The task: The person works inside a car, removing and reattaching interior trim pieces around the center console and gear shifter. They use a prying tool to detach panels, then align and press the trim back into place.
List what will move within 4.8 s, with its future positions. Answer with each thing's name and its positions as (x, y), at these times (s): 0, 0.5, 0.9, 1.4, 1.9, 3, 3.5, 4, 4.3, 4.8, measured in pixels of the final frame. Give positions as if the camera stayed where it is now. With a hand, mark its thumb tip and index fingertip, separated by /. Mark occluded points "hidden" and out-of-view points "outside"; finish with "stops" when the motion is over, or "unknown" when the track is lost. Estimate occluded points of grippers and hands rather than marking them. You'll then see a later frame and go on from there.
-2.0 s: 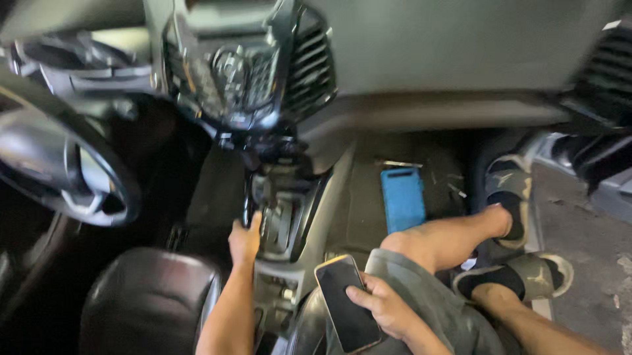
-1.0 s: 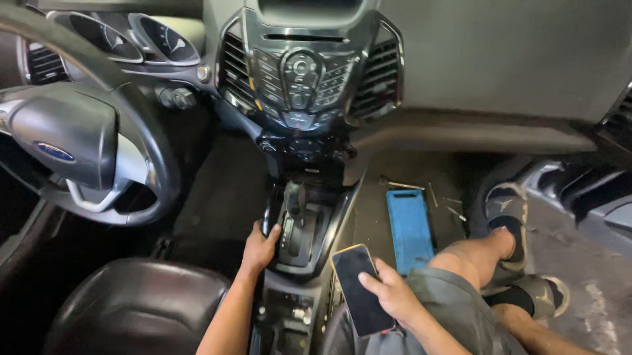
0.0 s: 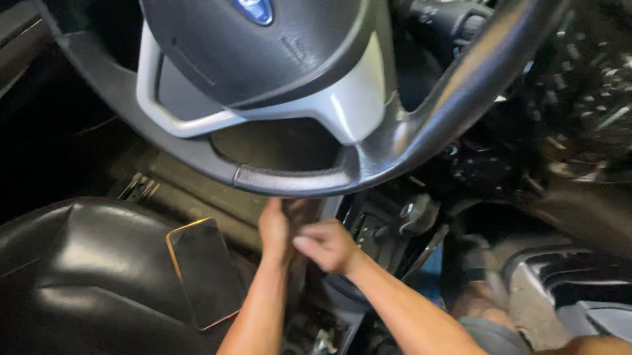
left hand: (275, 193)/(295, 193) (309, 198)/(323, 199) (343, 229)/(325, 224) (341, 233)/(324, 225) (344, 232)/(326, 220) (348, 234)/(328, 225) (351, 246)/(319, 233) (325, 303)/(320, 222) (332, 303)/(324, 223) (337, 302)/(330, 221)
right hand: (294, 241)/(306, 250) (315, 244)/(329, 253) (411, 266)/(407, 286) (380, 288)/(392, 298) (405, 266)/(418, 278) (401, 246)/(424, 249) (403, 248)/(423, 261) (374, 340)/(376, 323) outside/(359, 346) outside

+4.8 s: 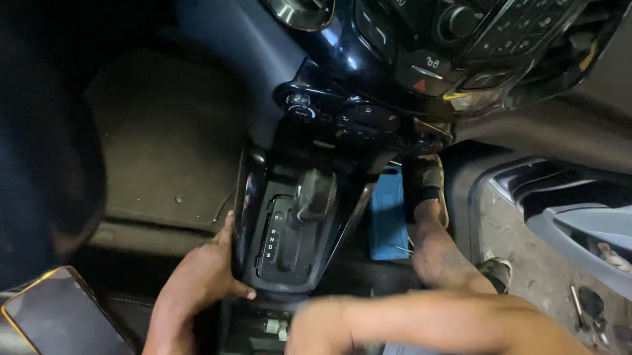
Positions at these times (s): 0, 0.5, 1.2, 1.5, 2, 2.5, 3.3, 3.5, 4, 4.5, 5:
left hand: (248, 299)/(224, 205) (263, 278)/(227, 205) (238, 237)/(213, 199) (240, 251)/(219, 201) (238, 241)/(220, 211) (222, 222)/(217, 195) (222, 284)/(198, 231) (220, 281)/(207, 232) (203, 289)/(190, 237) (249, 279)/(247, 272) (232, 268)/(242, 271)
right hand: outside/(314, 338) (308, 343)/(325, 324) (294, 262)/(320, 257) (232, 308)/(262, 296) (152, 185)/(158, 172) (225, 240)/(226, 231) (275, 281)/(310, 261) (276, 278)/(309, 261) (333, 253)/(332, 252) (340, 263)/(333, 266) (349, 260)/(344, 262)

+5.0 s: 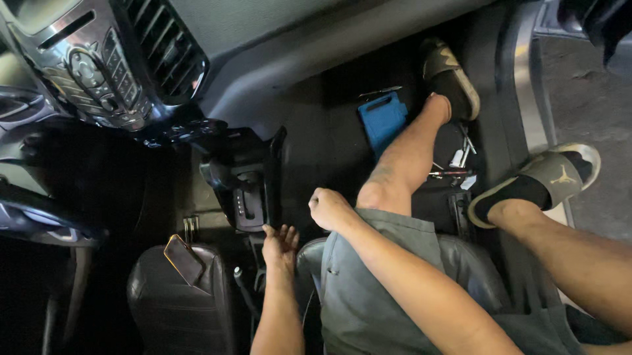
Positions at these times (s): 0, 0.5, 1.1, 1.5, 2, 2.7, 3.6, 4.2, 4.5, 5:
left hand: (265, 226)/(282, 226) (273, 222)/(255, 224) (278, 197)/(262, 197) (280, 196)/(262, 195) (214, 207)/(204, 206) (238, 197)/(226, 200) (226, 200)/(219, 199) (218, 200)/(210, 204) (218, 202)/(207, 205) (217, 199)/(211, 201)
right hand: (313, 200)/(315, 202) (311, 202)/(316, 202) (311, 197)/(316, 198) (313, 196)/(318, 197) (314, 199)/(321, 199) (300, 222)/(303, 213) (262, 203)/(291, 212) (260, 199)/(289, 205) (267, 206)/(298, 195) (265, 209)/(289, 204)

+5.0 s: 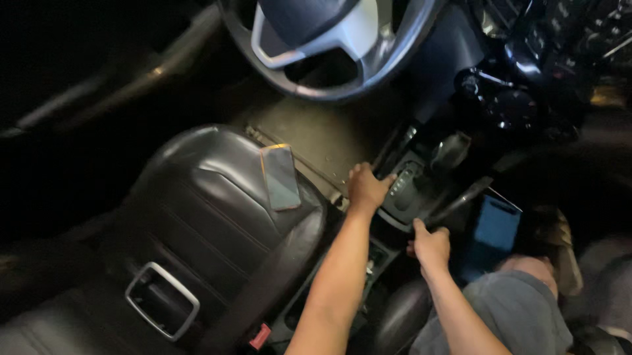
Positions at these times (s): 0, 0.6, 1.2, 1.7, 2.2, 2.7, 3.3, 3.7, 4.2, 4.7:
black gear shifter trim panel: (417, 189) (418, 191) (409, 191) (413, 192) (415, 195) (410, 196) (407, 194) (409, 203) (411, 205) (416, 211)
left hand: (395, 179)/(370, 169) (391, 183)/(373, 174) (384, 185)/(369, 178) (386, 188)/(371, 176) (387, 190)/(383, 176) (393, 180)/(388, 164) (382, 199)/(376, 187) (379, 205)/(374, 197) (381, 178)/(382, 179) (386, 190)/(375, 203)
right hand: (418, 223)/(427, 235) (419, 221)/(437, 225) (415, 223)/(424, 226) (415, 225)/(427, 227) (355, 166)/(372, 170) (358, 166)/(373, 168) (401, 201)/(411, 184) (437, 230)/(431, 227) (446, 243)/(442, 231) (431, 249)/(432, 246)

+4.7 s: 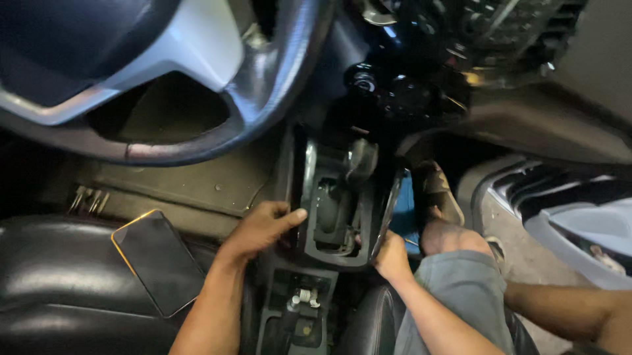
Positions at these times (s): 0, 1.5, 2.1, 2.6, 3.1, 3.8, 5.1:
left hand: (303, 213)/(296, 228) (314, 218)/(297, 226) (312, 222)/(301, 231) (312, 218)/(305, 229) (314, 226)/(312, 213) (319, 241)/(307, 222) (310, 215)/(302, 212)
right hand: (365, 239)/(364, 234) (380, 235)/(364, 242) (385, 238)/(358, 248) (373, 256)/(359, 252) (376, 252)/(353, 248) (390, 232)/(371, 230) (378, 242)/(366, 232)

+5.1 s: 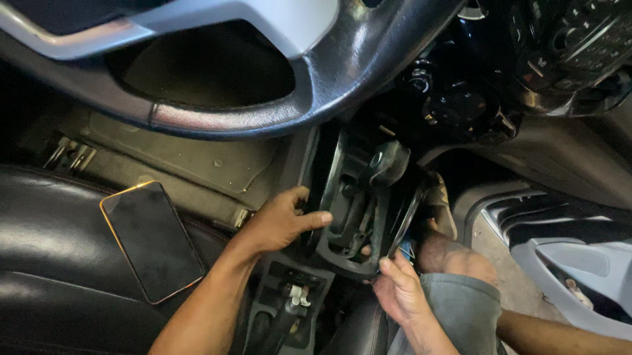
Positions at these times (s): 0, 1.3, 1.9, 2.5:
left hand: (328, 218)/(315, 212) (314, 215)/(314, 208) (315, 224)/(321, 223) (316, 209)/(326, 206)
right hand: (387, 260)/(375, 247) (384, 271)/(380, 265) (381, 274)/(379, 270) (391, 268)/(376, 251)

